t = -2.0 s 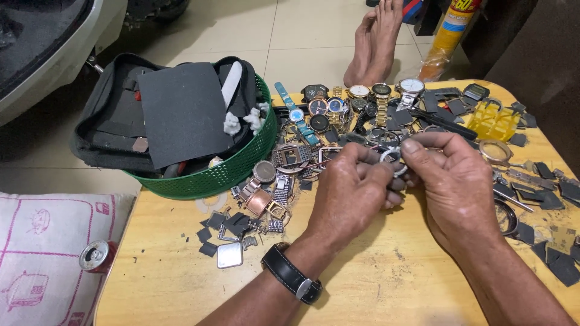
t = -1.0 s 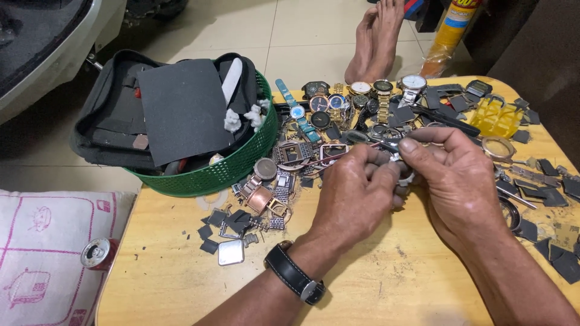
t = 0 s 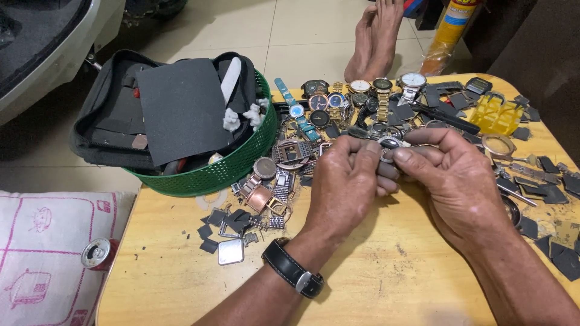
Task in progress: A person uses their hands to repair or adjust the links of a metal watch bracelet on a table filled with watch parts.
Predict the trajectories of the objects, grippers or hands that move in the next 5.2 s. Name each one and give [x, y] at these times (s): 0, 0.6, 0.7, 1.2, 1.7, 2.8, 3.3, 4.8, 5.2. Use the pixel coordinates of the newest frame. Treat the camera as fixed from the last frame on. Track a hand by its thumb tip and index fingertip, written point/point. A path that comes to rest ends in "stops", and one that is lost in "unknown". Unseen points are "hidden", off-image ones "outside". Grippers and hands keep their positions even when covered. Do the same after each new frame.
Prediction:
silver round watch case: [389, 152] [404, 166] [404, 166] [390, 159] [398, 162] [394, 164] [394, 163] [389, 157] [398, 169]
left hand: [378, 149]/[382, 153] [393, 168]/[398, 162] [396, 168]/[398, 163] [389, 159]/[385, 153] [392, 163]/[395, 155] [387, 168]/[388, 157] [388, 163]/[389, 155] [386, 164]/[384, 157] [390, 169]/[398, 162]
right hand: [410, 154]/[411, 134] [416, 142]/[421, 130] [416, 146]/[418, 131] [410, 149]/[415, 134] [415, 152]/[409, 144] [409, 148]/[414, 132] [409, 149]/[417, 130] [409, 153]/[417, 133] [412, 155]/[416, 132]

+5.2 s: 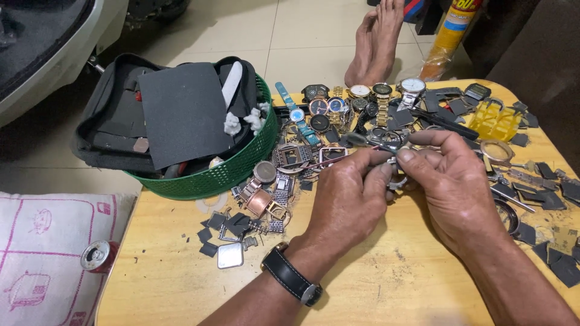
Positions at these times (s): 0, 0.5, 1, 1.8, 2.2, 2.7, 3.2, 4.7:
silver round watch case: [395, 173] [399, 170] [389, 159] [394, 165] [397, 163] [386, 159] [392, 166] [386, 168]
left hand: [388, 173]/[395, 166] [391, 171]/[392, 165] [384, 163]/[381, 162] [389, 165]/[392, 159] [392, 168]/[392, 149] [382, 164]/[381, 150] [387, 166]/[393, 152] [376, 163]/[379, 163]
right hand: [409, 159]/[414, 136] [415, 153]/[422, 140] [409, 156]/[417, 135] [409, 152]/[419, 133] [413, 147]/[424, 135] [401, 164]/[409, 138] [409, 153]/[422, 134] [403, 161]/[401, 149]

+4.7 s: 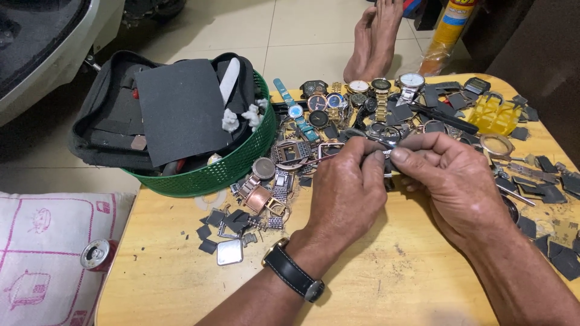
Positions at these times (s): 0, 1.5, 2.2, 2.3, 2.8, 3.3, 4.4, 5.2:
silver round watch case: [388, 163] [394, 160] [399, 168] [400, 170] [390, 165] [387, 156] [388, 156] [389, 160]
left hand: [378, 158]/[381, 158] [388, 159]/[389, 149] [388, 162]/[395, 162] [391, 163]/[398, 167] [378, 154]/[377, 131] [378, 149]/[376, 130] [378, 154]/[385, 134] [382, 155]/[382, 151]
right hand: [406, 157]/[403, 144] [409, 151]/[417, 135] [406, 146]/[407, 141] stops

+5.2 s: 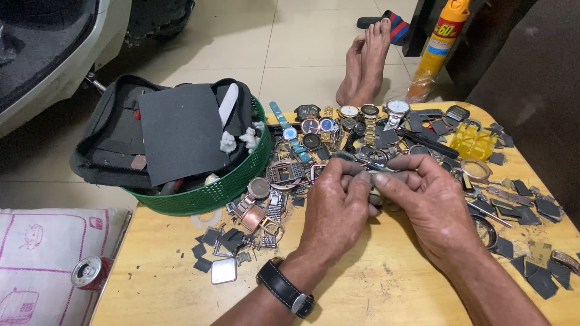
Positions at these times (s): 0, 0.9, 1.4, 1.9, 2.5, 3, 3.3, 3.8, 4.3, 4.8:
silver round watch case: [373, 185] [375, 182] [379, 189] [385, 191] [385, 189] [384, 190] [390, 190] [378, 184] [378, 183] [388, 191]
left hand: [367, 180]/[368, 176] [369, 181]/[375, 174] [375, 184]/[382, 181] [376, 185]/[383, 184] [376, 184]/[382, 185] [373, 183]/[382, 183] [379, 187]/[385, 188] [373, 186]/[378, 178] [371, 185]/[373, 171] [379, 189]/[387, 187]
right hand: [386, 182]/[389, 163] [390, 183]/[382, 169] [394, 180]/[396, 167] [396, 177]/[397, 169] [396, 176]/[398, 169] [395, 178]/[395, 164] [400, 171]/[402, 163] [393, 182]/[399, 161] [393, 184]/[399, 160] [402, 174]/[404, 162]

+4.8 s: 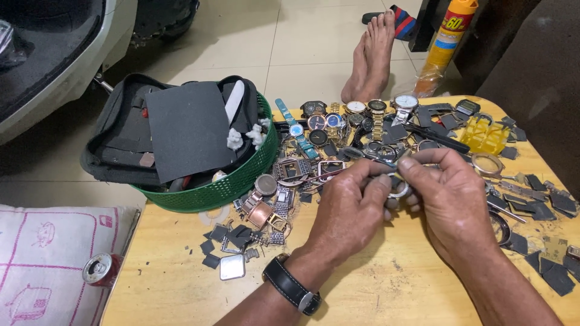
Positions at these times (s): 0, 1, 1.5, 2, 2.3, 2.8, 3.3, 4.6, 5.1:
silver round watch case: [396, 186] [388, 184] [393, 186] [395, 183] [399, 188] [394, 183] [388, 181] [383, 178] [389, 181]
small folded sandpaper piece: [402, 158] [398, 163] [399, 164] [401, 166] [403, 159] [404, 158] [403, 161] [396, 169] [398, 163]
left hand: [386, 184]/[394, 181] [381, 179]/[392, 173] [387, 182]/[398, 173] [383, 181]/[393, 174] [390, 187]/[399, 184] [385, 181]/[391, 174] [381, 180]/[383, 170] [376, 178]/[371, 147] [386, 183]/[384, 158]
right hand: [410, 168]/[412, 156] [402, 175]/[403, 164] [409, 175]/[407, 164] [410, 169]/[411, 157] [410, 168]/[410, 159] [408, 168]/[417, 154] [407, 174]/[405, 166] [399, 181]/[400, 158] [407, 172]/[409, 158]

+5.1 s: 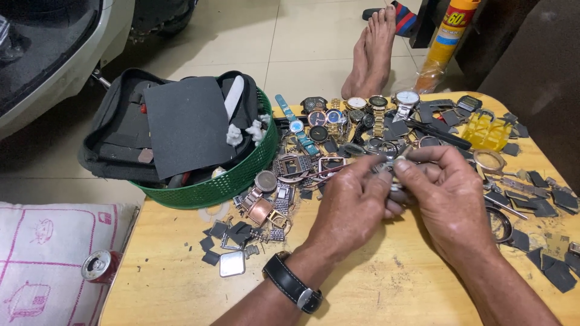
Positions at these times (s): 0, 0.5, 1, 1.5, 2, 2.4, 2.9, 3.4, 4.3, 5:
left hand: [387, 180]/[385, 155] [387, 181]/[389, 163] [387, 181]/[400, 168] [387, 182]/[396, 168] [385, 185]/[394, 173] [381, 181]/[384, 155] [378, 177]/[386, 168] [381, 179]/[388, 179] [382, 184]/[391, 178] [381, 177]/[383, 170]

